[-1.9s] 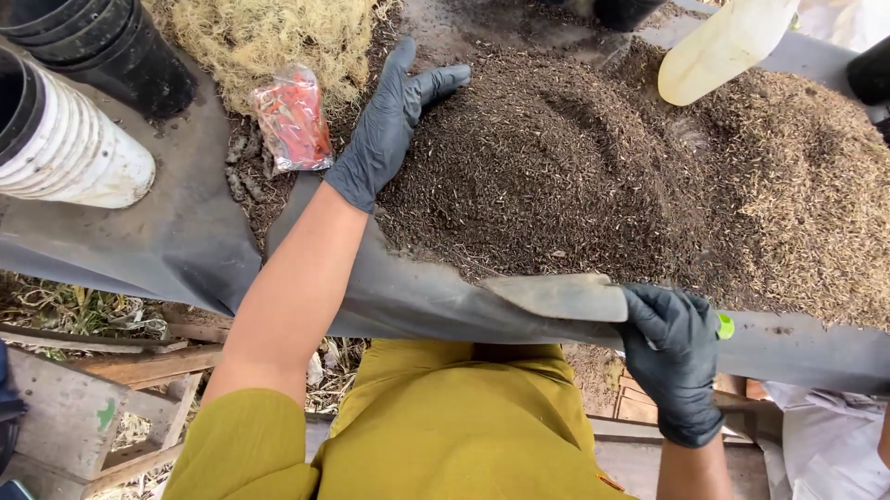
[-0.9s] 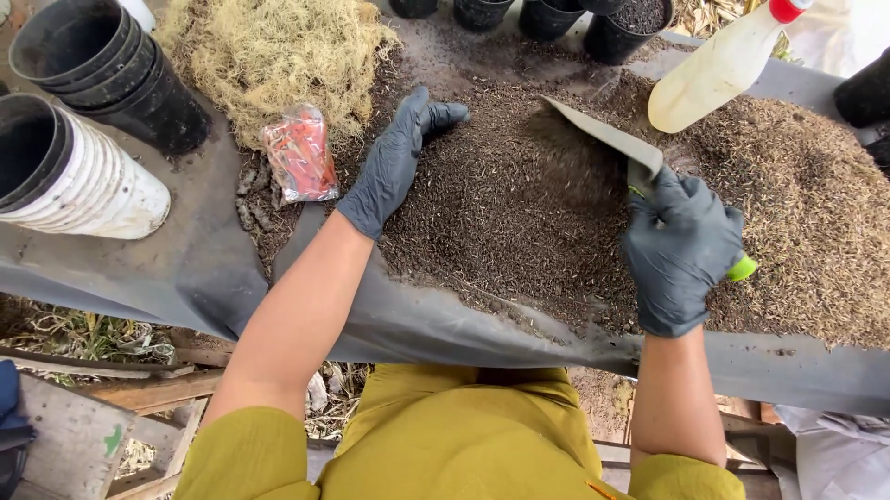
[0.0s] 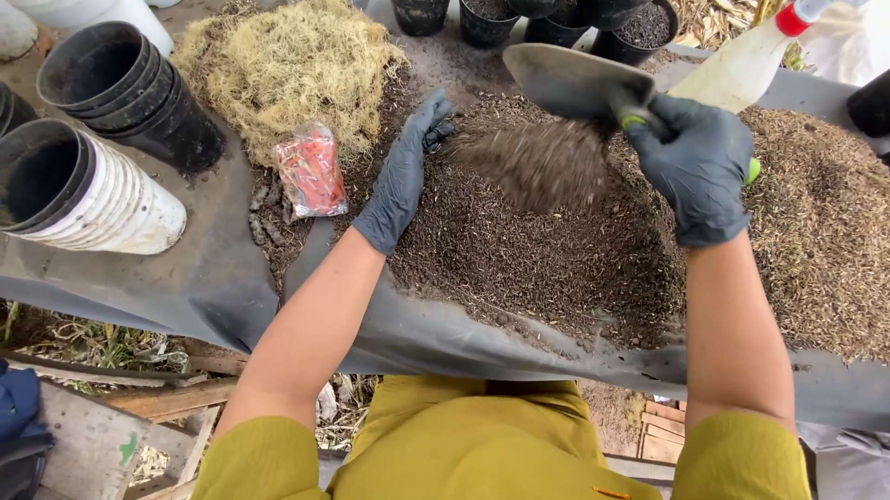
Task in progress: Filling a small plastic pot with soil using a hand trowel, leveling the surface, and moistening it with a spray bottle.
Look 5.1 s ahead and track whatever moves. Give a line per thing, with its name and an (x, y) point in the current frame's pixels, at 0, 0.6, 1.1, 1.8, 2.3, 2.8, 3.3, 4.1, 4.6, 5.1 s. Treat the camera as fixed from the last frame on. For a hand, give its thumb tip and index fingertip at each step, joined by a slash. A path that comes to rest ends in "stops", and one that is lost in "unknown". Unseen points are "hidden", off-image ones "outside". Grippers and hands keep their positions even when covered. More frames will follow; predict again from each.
metal hand trowel with green handle: (616, 94) (547, 99) (655, 201) (641, 210) (620, 282) (591, 273) (593, 227) (633, 244) (757, 267) (729, 193)
left hand: (420, 112)/(441, 86) (431, 113)/(422, 80) (500, 189)/(509, 146) (477, 158)/(485, 146) (455, 148)/(457, 106) (456, 141)/(470, 121) (461, 138)/(474, 119) (455, 147)/(474, 128) (458, 148)/(474, 130) (462, 148)/(477, 128)
right hand: (615, 106)/(629, 120) (562, 118)/(557, 110) (703, 212)/(679, 178) (681, 247)/(672, 202) (639, 299)/(647, 273) (610, 288)/(616, 260) (623, 253)/(624, 223) (663, 258)/(658, 235) (760, 293)/(771, 301) (720, 230)/(750, 228)

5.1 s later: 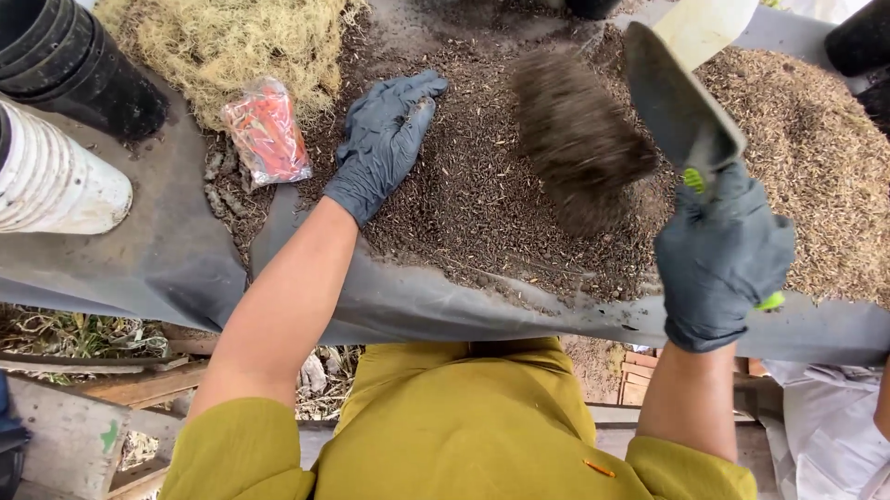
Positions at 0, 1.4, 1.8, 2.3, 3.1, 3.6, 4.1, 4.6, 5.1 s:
metal hand trowel with green handle: (704, 139) (719, 185) (683, 111) (652, 105) (724, 86) (730, 86) (716, 85) (696, 92) (611, 246)
left hand: (427, 103)/(443, 80) (441, 109)/(442, 81) (442, 111)/(443, 82) (438, 92)/(408, 60) (643, 179)/(635, 119) (556, 121)/(575, 131) (538, 110)/(555, 132) (488, 219)/(514, 103) (414, 100)/(436, 63)
right hand: (694, 179)/(724, 175) (709, 213)/(709, 229) (663, 160)/(681, 177) (648, 144)/(649, 144) (709, 111)/(736, 97) (718, 101)/(737, 92) (706, 105)/(719, 102) (685, 118)/(703, 97) (620, 256)/(633, 255)

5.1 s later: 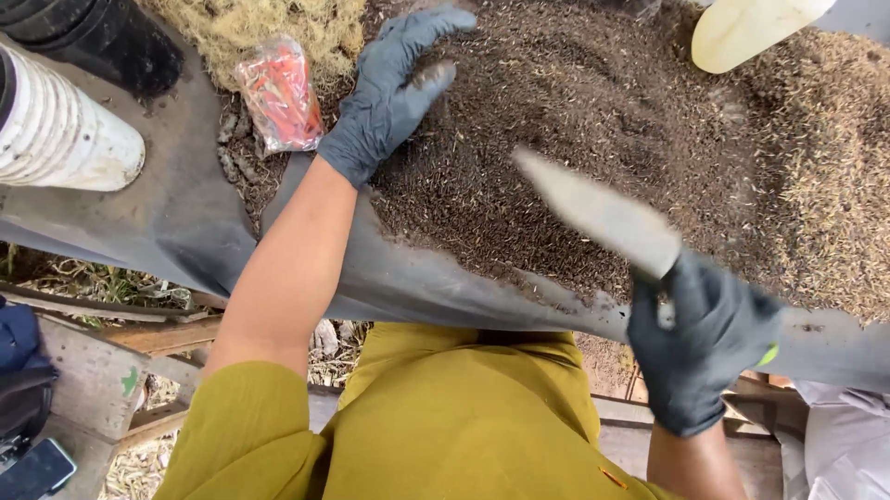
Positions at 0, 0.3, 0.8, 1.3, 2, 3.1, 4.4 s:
metal hand trowel with green handle: (644, 242) (545, 305) (666, 184) (523, 182) (620, 258) (682, 9) (610, 16)
left hand: (442, 62)/(469, 20) (449, 58)/(462, 19) (436, 43)/(467, 19) (423, 30)/(472, 41) (451, 47)/(473, 48) (444, 34)/(460, 6) (404, 4)/(471, 22)
right hand: (653, 253)/(668, 253) (573, 308)/(570, 286) (650, 203)/(658, 199) (539, 203)/(550, 182) (657, 252)/(639, 237) (703, 33)/(693, 38) (612, 23)/(626, 52)

